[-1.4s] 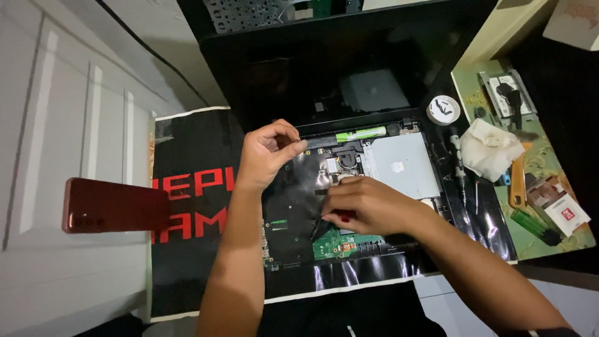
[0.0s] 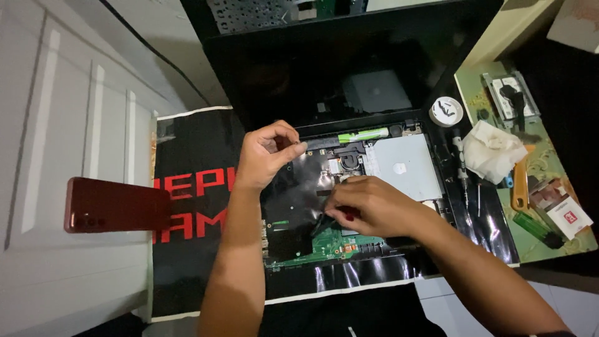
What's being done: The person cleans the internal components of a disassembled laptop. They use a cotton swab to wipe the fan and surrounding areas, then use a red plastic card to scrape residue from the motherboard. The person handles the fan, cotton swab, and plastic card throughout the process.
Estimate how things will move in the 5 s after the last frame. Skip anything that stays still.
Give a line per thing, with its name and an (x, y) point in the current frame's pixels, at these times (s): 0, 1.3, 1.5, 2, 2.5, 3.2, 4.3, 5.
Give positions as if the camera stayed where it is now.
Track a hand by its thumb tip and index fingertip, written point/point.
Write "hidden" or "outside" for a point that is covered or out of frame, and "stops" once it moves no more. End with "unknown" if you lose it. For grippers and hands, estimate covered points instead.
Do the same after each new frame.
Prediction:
black plastic insulating sheet: (295, 206) (290, 190) (297, 210) (314, 223) stops
small red-handled screwdriver: (348, 216) hidden hidden hidden (426, 130) (406, 137) (406, 137) (398, 147)
left hand: (308, 146)/(298, 145) (288, 138)/(277, 138) (288, 138)/(278, 140) (308, 151)/(301, 148) (318, 152)/(311, 150) (326, 149)/(324, 147) (336, 159)/(338, 157) (354, 167)/(359, 168)
right hand: (331, 214)/(337, 218) (342, 197)/(337, 193) (345, 253)/(338, 246) (428, 139)/(421, 118) (410, 137)/(420, 116) (401, 140)/(414, 118) (401, 139)/(410, 110) (391, 152)/(394, 127)

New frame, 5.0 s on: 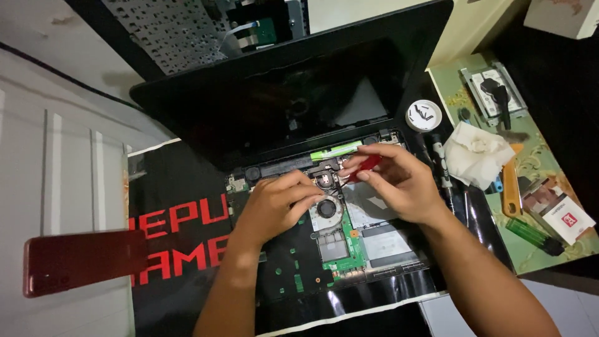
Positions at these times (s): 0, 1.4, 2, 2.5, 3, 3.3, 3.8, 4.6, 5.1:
small red-handled screwdriver: (362, 169) (348, 183) hidden hidden hidden (359, 201) (436, 178) (548, 146) hidden
left hand: (321, 194)/(326, 194) (320, 197)/(321, 198) (319, 195)/(322, 195) (323, 200)/(319, 201) (319, 201)/(311, 205) (324, 208)/(310, 209) (326, 206)/(309, 206) (327, 206)/(312, 200) (327, 201)/(315, 198)
right hand: (357, 175)/(356, 149) (347, 187)/(345, 176) (375, 168)/(364, 154) (332, 199)/(330, 194) (319, 210)/(325, 211) (341, 206)/(345, 209) (435, 177)/(434, 173) (535, 147)/(546, 131) (505, 117)/(516, 114)

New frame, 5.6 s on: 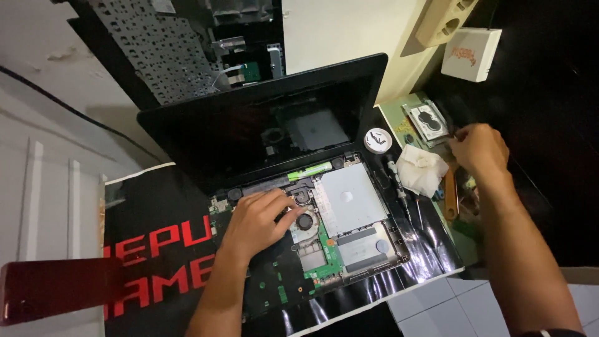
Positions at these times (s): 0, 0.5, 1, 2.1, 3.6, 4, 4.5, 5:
slim black tool: hidden hidden hidden (415, 140) (397, 128) stops
right hand: (453, 142)/(454, 139) (458, 149)/(458, 140) (433, 147)/(436, 144) (423, 139)/(440, 126) (415, 134)/(442, 129) (409, 133)/(445, 122) (438, 112)/(437, 116) (444, 107)/(444, 106)

